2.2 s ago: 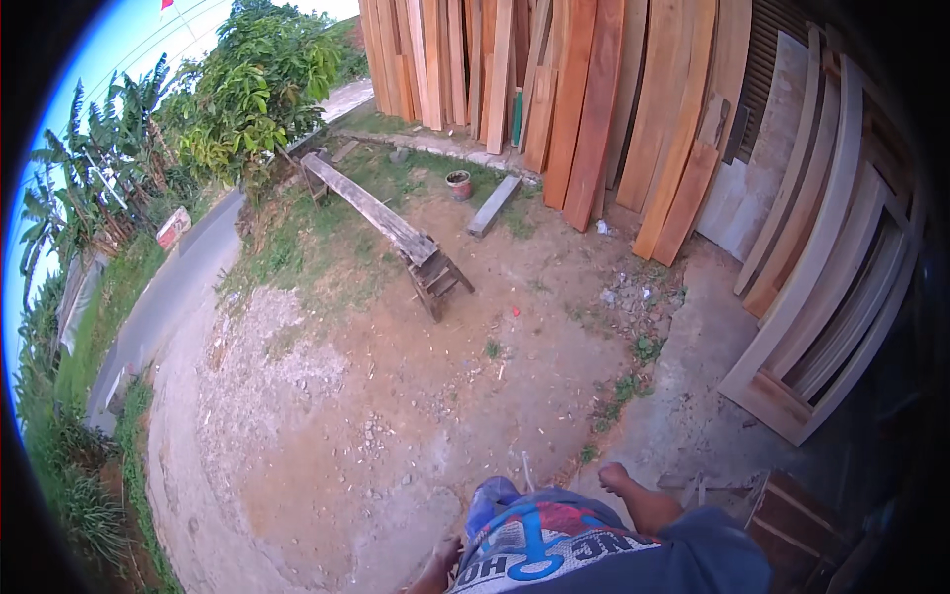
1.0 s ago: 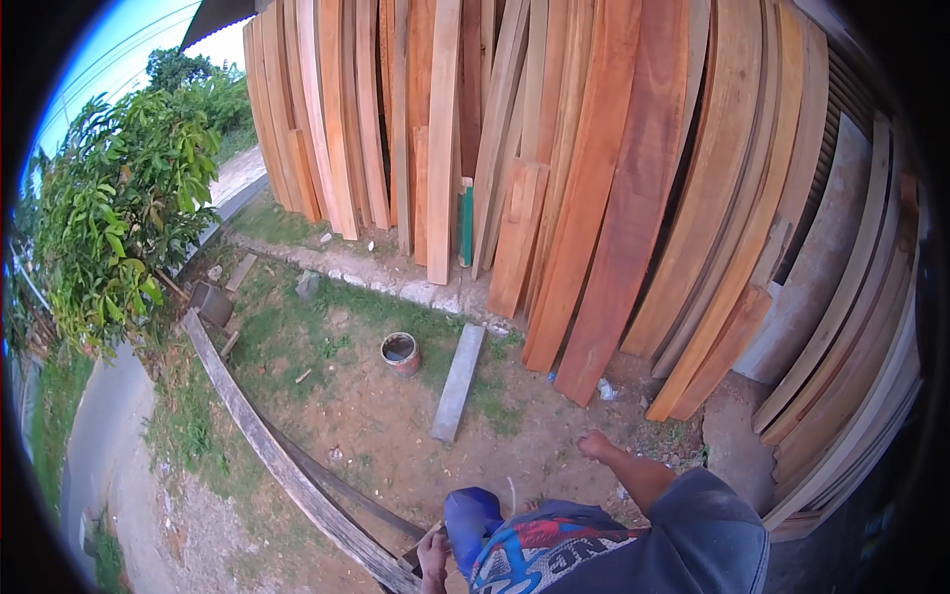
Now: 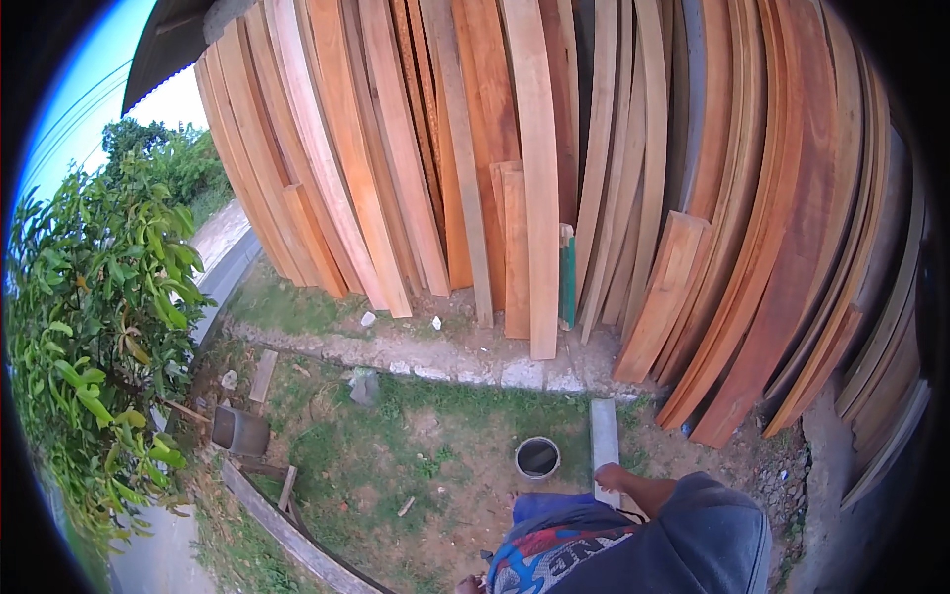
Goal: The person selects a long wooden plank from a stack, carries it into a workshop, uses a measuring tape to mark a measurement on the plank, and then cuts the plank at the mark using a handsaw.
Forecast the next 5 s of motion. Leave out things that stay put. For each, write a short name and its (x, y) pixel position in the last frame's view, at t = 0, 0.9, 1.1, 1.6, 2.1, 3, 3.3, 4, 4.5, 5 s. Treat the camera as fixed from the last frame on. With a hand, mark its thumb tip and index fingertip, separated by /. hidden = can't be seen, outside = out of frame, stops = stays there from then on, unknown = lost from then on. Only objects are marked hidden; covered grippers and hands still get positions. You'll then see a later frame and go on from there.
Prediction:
wide pale plank: (536, 148) (536, 148) (536, 148) (548, 65) (536, 44) (406, 29) (396, 40) (402, 60) (410, 73) (410, 73)
rough grey-brown plank: (460, 148) (460, 148) (460, 148) (452, 63) (444, 44) (354, 47) (357, 49) (387, 61) stops
left hand: (472, 568)/(476, 567) (369, 319)/(374, 322) (396, 242)/(401, 244) (443, 85)/(443, 89) (446, 78)/(449, 87) (365, 87)/(366, 91) (365, 88)/(365, 93) (370, 86)/(359, 86) (491, 175)/(491, 163) (496, 212)/(494, 203)
right hand: (595, 483)/(594, 486) (514, 286)/(517, 288) (532, 200)/(541, 203) (552, 99)/(561, 108) (543, 104)/(557, 118) (428, 61)/(441, 80) (420, 79)/(431, 93) (418, 109)/(430, 113) (532, 177)/(543, 172) (503, 203)/(509, 191)

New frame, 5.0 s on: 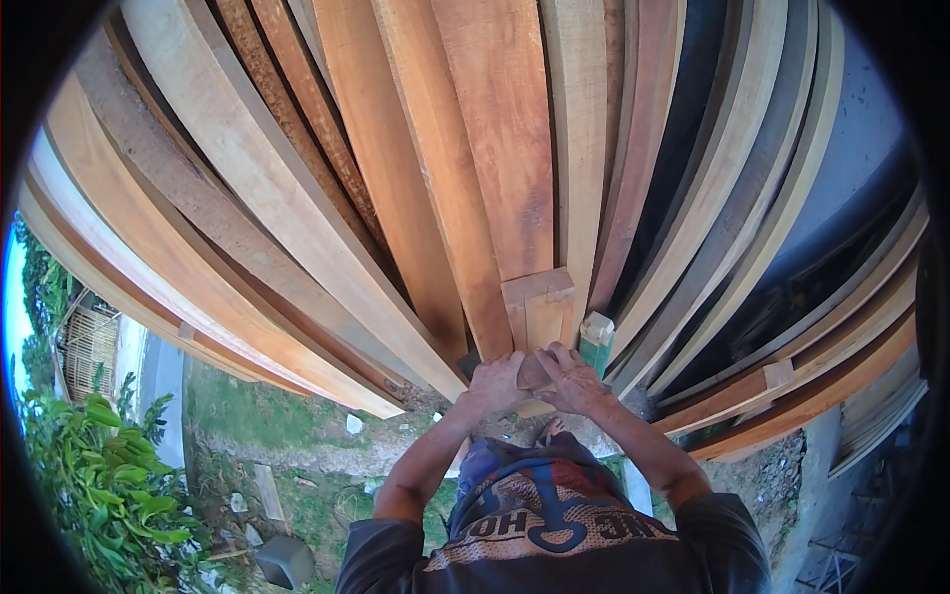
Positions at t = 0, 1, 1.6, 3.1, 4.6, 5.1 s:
long pale yellowish plank: (794, 200) (794, 200) (794, 200) (830, 213) (859, 149) (864, 164)
short orange wood block: (534, 383) (441, 369) (421, 354) (416, 365) (420, 339) (420, 339)
short reddish wood block: (540, 309) (497, 370) (490, 369) (546, 343) stops
left hand: (529, 398)/(517, 366) (421, 366)/(407, 325) (399, 354)/(392, 319) (376, 341)/(368, 311) (656, 352)/(650, 323) (686, 261)/(681, 231)
right hand: (541, 387)/(542, 353) (517, 371)/(504, 336) (493, 372)/(476, 336) (767, 217)/(782, 203) (809, 193)/(827, 177) (820, 201)/(834, 183)

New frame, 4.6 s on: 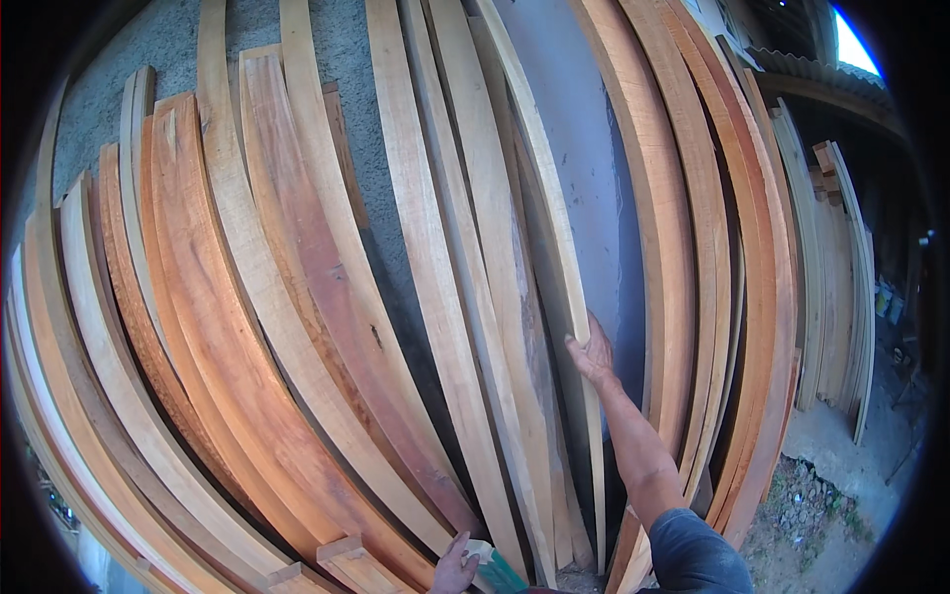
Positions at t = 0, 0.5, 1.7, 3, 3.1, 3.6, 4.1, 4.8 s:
long pale yellowish plank: (566, 267) (585, 271) (592, 304) (584, 266) (574, 271) (549, 288) stops
long whitish plank: (430, 282) (430, 282) (376, 357) (334, 321) (334, 321) (322, 308) (313, 291) (314, 283)
long pale greyish plank: (475, 290) (475, 290) (475, 290) (475, 290) (475, 290) (457, 303) (391, 286) (438, 387)
pale plank with dark bark edge: (502, 260) (502, 260) (502, 260) (502, 260) (502, 260) (502, 260) (502, 260) (489, 278)
left hand: (480, 556)/(471, 536) (470, 479)/(460, 457) (376, 362)/(365, 362) (368, 373)/(362, 378) (368, 374)/(361, 377) (362, 374)/(357, 377) (360, 374)/(351, 376) (358, 373)/(338, 383)
right hand: (572, 341)/(589, 308) (587, 338)/(597, 306) (586, 334)/(600, 312) (582, 339)/(593, 307) (560, 341)/(575, 312) (481, 386)/(499, 370) (437, 412)/(452, 388) (502, 378)/(538, 341)

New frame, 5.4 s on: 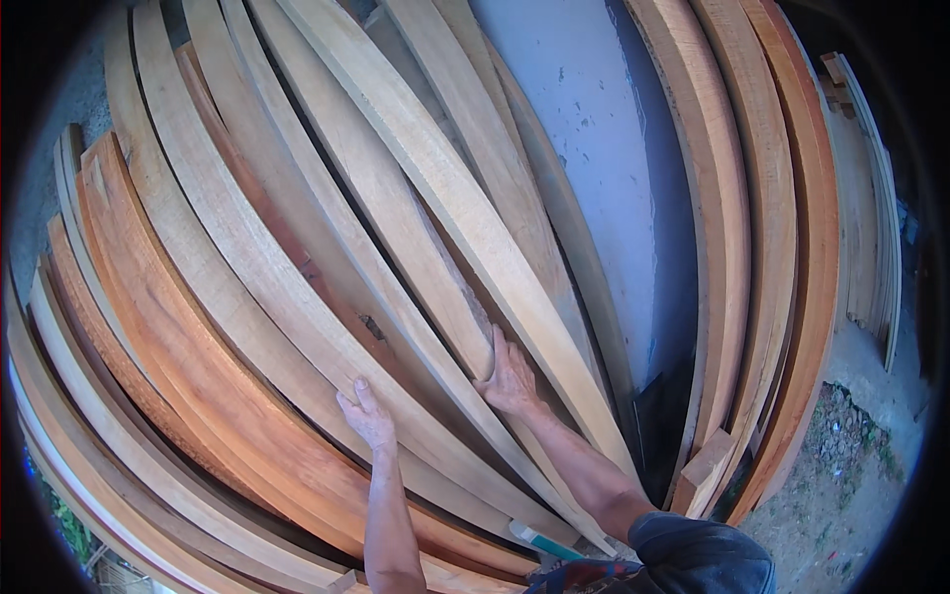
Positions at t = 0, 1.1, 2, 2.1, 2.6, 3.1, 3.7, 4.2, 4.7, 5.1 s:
long pale yellowish plank: (482, 238) (568, 218) (597, 290) (597, 284) (564, 332) (614, 350) (614, 330) (632, 337) (619, 294) (593, 253)
long whitish plank: (275, 290) (305, 319) (361, 376) (368, 380) (366, 380) (370, 389) (355, 373) (369, 381) (312, 329) (295, 306)
pale plank with dark bark edge: (408, 252) (561, 426) stops
right hand: (477, 385)/(502, 326) (595, 326)/(601, 267) (584, 321)/(612, 264) (576, 307)/(623, 249) (555, 313)/(561, 287) (602, 304)/(621, 287) (625, 294)/(610, 292) (631, 275)/(604, 325) (633, 270)/(604, 323) (631, 279)/(611, 310)

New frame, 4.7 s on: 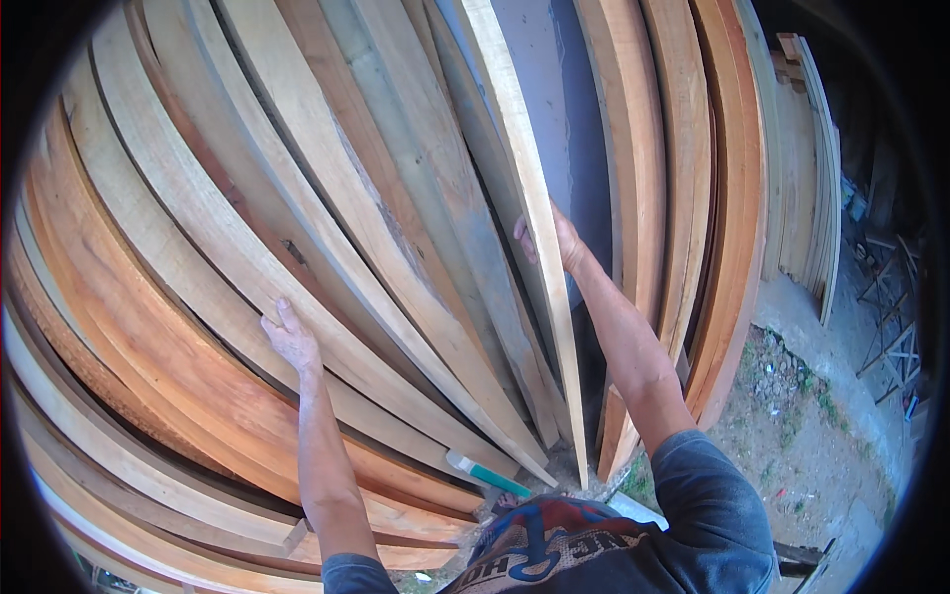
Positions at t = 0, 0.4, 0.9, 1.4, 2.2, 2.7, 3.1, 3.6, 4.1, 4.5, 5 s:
long pale yellowish plank: (534, 208) (509, 170) (507, 205) (482, 219) (410, 377) (376, 405) (385, 422) (391, 438) (536, 438) (676, 397) (826, 357)
long whitish plank: (237, 260) (221, 239) (259, 283) (293, 309) (293, 309) (293, 309) (293, 309) (293, 309) hidden hidden hidden
left hand: (282, 299)/(267, 311) (281, 303)/(264, 315) (276, 300)/(260, 309) (430, 204)/(412, 189) (301, 287)/(347, 280) (292, 300)/(315, 331) (299, 350)/(302, 371) (228, 350)/(261, 309) (357, 356)/(409, 324) (639, 360)/(603, 300) (837, 333)/(809, 278)
right hand: (547, 183)/(520, 235) (545, 192)/(528, 225) (534, 208)/(529, 233) (502, 256)/(517, 268) (530, 504)/(529, 511) (502, 483)/(536, 456) (486, 487)/(508, 450) (491, 495)/(516, 486) (613, 503)/(646, 490) (619, 582)/(637, 582) (653, 586)/(654, 588)

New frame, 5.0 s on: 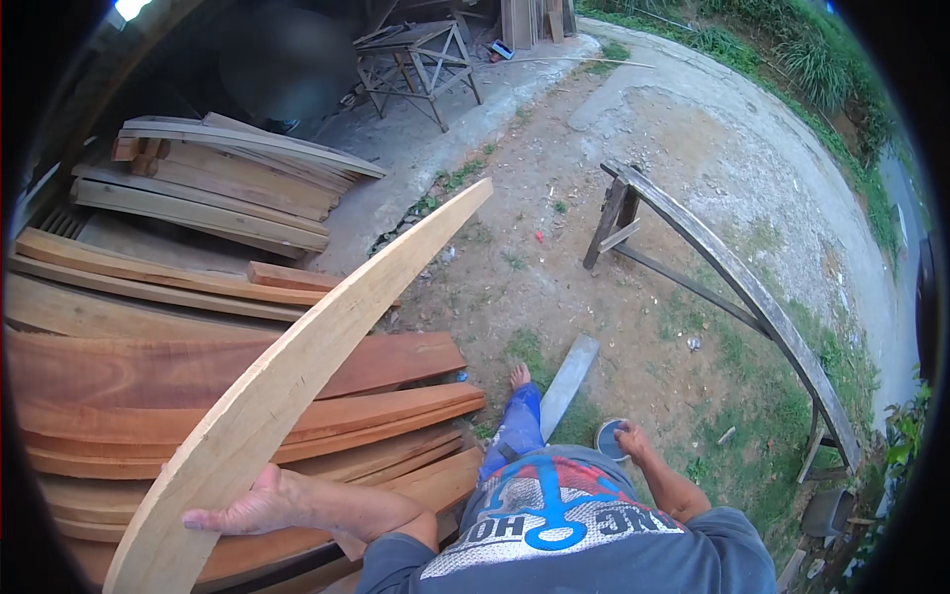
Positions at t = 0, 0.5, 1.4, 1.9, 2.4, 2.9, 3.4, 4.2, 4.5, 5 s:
long pale yellowish plank: (252, 416) (337, 171) hidden hidden hidden outside outside outside outside outside
left hand: (182, 519)/(164, 492) (274, 238)/(274, 188) unknown
right hand: (614, 433)/(619, 425) (589, 309)/(591, 310) (512, 34)/(510, 35) unknown

